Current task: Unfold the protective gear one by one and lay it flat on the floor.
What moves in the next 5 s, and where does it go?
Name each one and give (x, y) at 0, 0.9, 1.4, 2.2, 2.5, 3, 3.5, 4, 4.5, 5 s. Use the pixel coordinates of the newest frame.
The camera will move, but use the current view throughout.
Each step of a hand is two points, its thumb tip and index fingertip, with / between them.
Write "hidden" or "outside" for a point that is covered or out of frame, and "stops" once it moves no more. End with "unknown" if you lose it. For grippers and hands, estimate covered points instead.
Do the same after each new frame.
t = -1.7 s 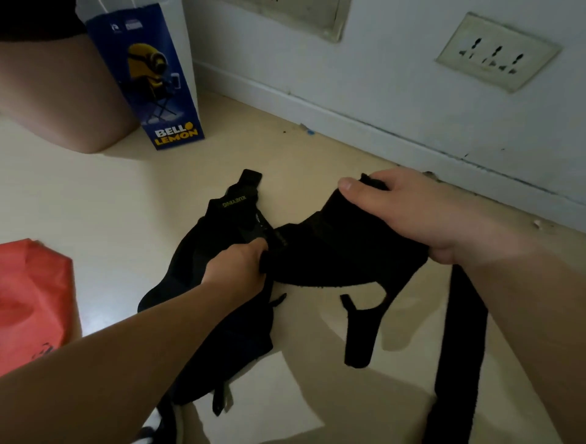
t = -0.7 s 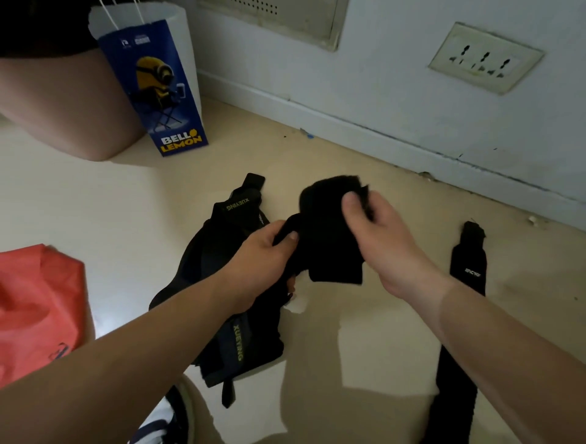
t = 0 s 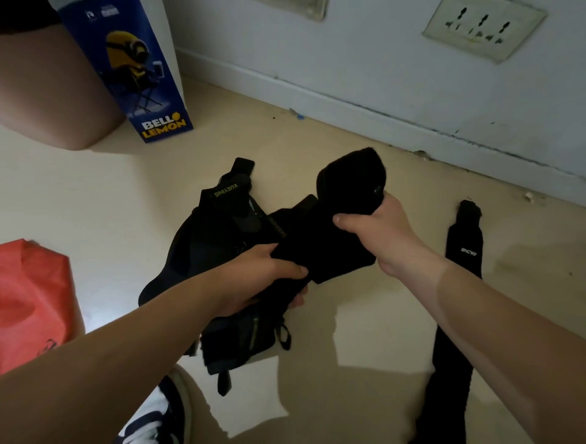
black XTEP wrist wraps: (325, 238) (349, 204) outside hidden hidden hidden hidden hidden hidden hidden
left hand: (305, 275)/(307, 270) (325, 192)/(328, 215) unknown

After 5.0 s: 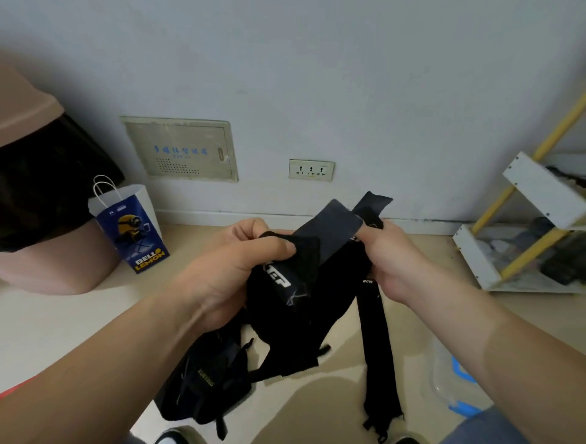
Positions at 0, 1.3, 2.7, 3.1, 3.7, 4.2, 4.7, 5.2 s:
black XTEP wrist wraps: (307, 298) (278, 294) (277, 263) (296, 273) (368, 366) (322, 353) (308, 310) (329, 305)
left hand: (294, 255)/(270, 250) (286, 236)/(274, 223) (261, 208)/(266, 206) (296, 241)/(300, 220) (346, 300)/(347, 276) (336, 331)/(339, 337) (308, 326)/(304, 326) (340, 339)/(337, 341)
right hand: (347, 217)/(343, 223) (310, 224)/(276, 234) (290, 235)/(285, 243) (307, 222)/(296, 227) (348, 275)/(345, 279) (347, 289)/(343, 272) (334, 273)/(341, 258) (343, 260)/(347, 249)

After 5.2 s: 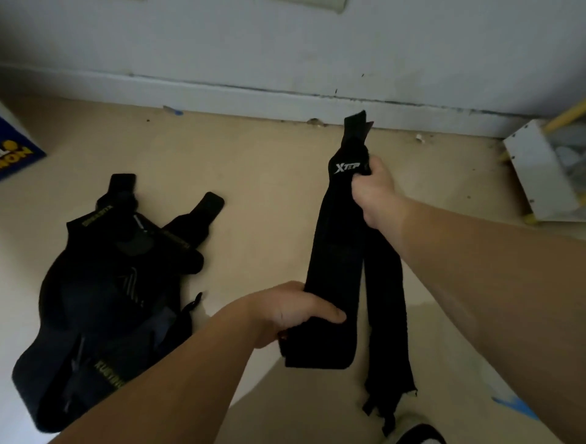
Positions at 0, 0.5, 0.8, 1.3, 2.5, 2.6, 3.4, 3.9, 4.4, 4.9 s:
black XTEP wrist wraps: (334, 265) (304, 277) (303, 284) (330, 279) (309, 230) stops
black XUEYING wrist wraps: (114, 366) (114, 366) (114, 366) (114, 366) (114, 366) (114, 366) (114, 366) (126, 380) (92, 300) (167, 272)
left hand: (347, 320)/(336, 310) (306, 323)/(300, 307) (291, 309)/(298, 300) (324, 322)/(323, 316) (233, 244)/(227, 233) (182, 232)/(182, 224) (85, 268)/(70, 255) (129, 383)/(110, 342) (30, 261)/(63, 252) (94, 290)/(77, 255)
right hand: (352, 173)/(357, 155) (313, 242)/(309, 223) (287, 247)/(307, 215) (316, 237)/(330, 210) (241, 223)/(266, 235) (199, 236)/(226, 246) (161, 252)/(176, 264) (129, 301)/(143, 306) (92, 216)/(105, 270) (157, 262)/(146, 234)

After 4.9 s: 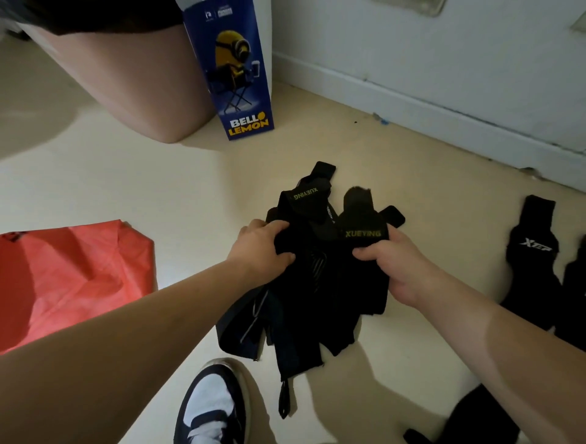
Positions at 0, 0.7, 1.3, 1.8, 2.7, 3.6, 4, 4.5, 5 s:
black XUEYING wrist wraps: (359, 270) (361, 273) (367, 279) (356, 255) (379, 273) hidden hidden hidden hidden
left hand: (292, 255)/(286, 220) (304, 257)/(321, 241) (307, 258)/(327, 226) (348, 216)/(344, 201) (366, 237)/(339, 240) unknown
right hand: (353, 256)/(350, 227) (351, 252)/(350, 234) (371, 233)/(356, 245) (341, 263)/(326, 226) (389, 206)/(365, 222) unknown

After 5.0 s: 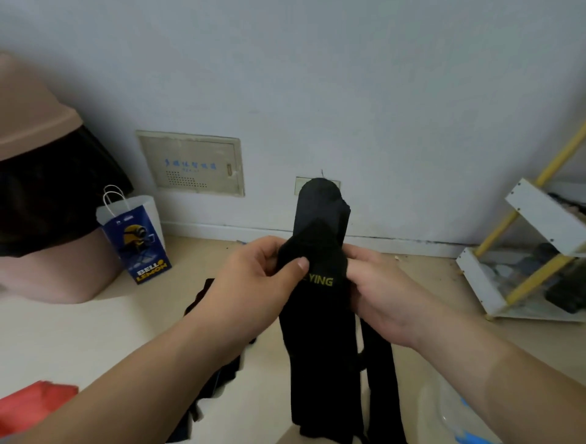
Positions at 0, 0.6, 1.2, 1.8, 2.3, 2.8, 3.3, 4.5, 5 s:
black XUEYING wrist wraps: (319, 307) (308, 301) (308, 305) (312, 313) (340, 288) (335, 296) (326, 300) (282, 319) (289, 327)
left hand: (303, 261)/(309, 259) (292, 250)/(295, 259) (297, 256)/(292, 257) (296, 263)/(292, 274) (327, 263)/(327, 281) (323, 252)/(329, 260) (327, 271)/(326, 273) (273, 362)/(272, 360) (278, 384)/(273, 373)
right hand: (318, 260)/(305, 256) (335, 241)/(299, 246) (319, 252)/(301, 253) (308, 262)/(297, 254) (352, 229)/(339, 228) (336, 228)/(316, 238) (340, 233)/(330, 232) (307, 276)/(305, 261) (288, 340)/(292, 324)

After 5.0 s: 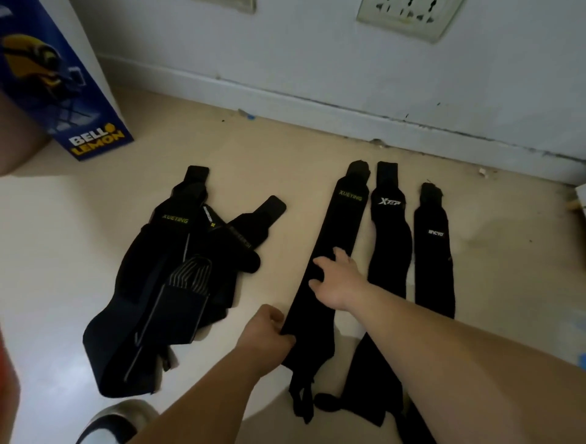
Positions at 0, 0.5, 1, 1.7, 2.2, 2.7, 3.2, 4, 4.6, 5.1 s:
black XUEYING wrist wraps: (320, 275) (338, 290) (367, 300) (331, 254) stops
tangled black and striped wrist wraps: (156, 279) (156, 279) (156, 279) (148, 275) (143, 287) (188, 280) (210, 292) (217, 293) (248, 295) (243, 292)
left hand: (290, 339)/(283, 321) (306, 333)/(308, 309) (325, 316)/(319, 294) (173, 264)/(133, 238) (170, 249)/(167, 246) (232, 286)/(242, 259) (208, 254)/(224, 252) (245, 263)/(245, 249) (278, 270)/(259, 225) (228, 240)/(232, 260)
right hand: (309, 278)/(316, 253) (320, 307)/(329, 263) (336, 287)/(340, 267) (223, 250)/(228, 266) (235, 267)/(235, 267) (216, 230)/(226, 256) (245, 245)/(239, 239) (261, 230)/(241, 234) (283, 214)/(265, 222) (268, 218)/(259, 232)

